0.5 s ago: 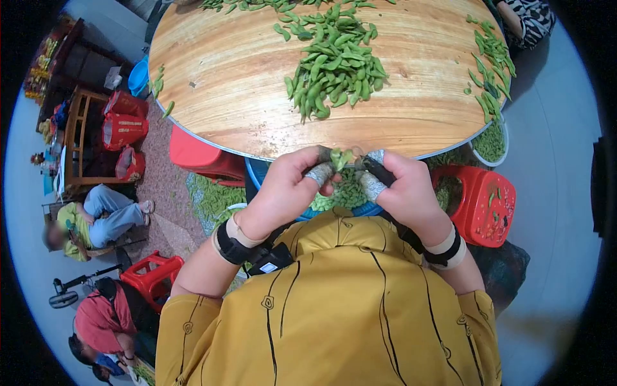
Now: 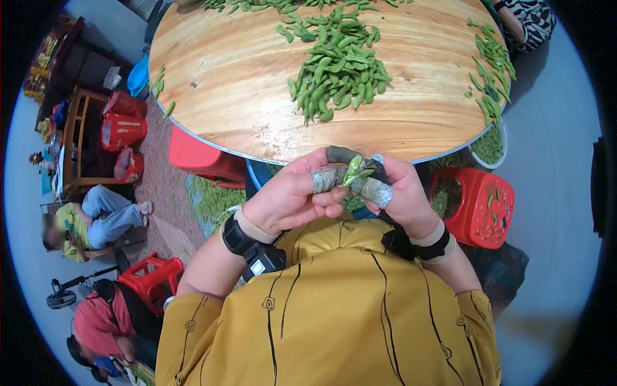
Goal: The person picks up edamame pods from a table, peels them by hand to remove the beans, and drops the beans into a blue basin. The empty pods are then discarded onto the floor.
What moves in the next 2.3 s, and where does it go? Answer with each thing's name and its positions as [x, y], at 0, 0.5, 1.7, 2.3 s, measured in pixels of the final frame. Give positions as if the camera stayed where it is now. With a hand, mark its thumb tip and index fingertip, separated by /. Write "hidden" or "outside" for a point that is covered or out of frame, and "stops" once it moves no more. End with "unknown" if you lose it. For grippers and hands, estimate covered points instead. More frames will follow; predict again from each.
green edamame pod: [353, 170] [342, 175] [317, 133] [321, 136]
left hand: [337, 174]/[355, 157] [336, 177]/[345, 173] [315, 137]/[329, 136] [311, 158]/[321, 164]
right hand: [359, 186]/[350, 175] [356, 196]/[358, 187] [328, 149]/[322, 136] [349, 163]/[328, 133]

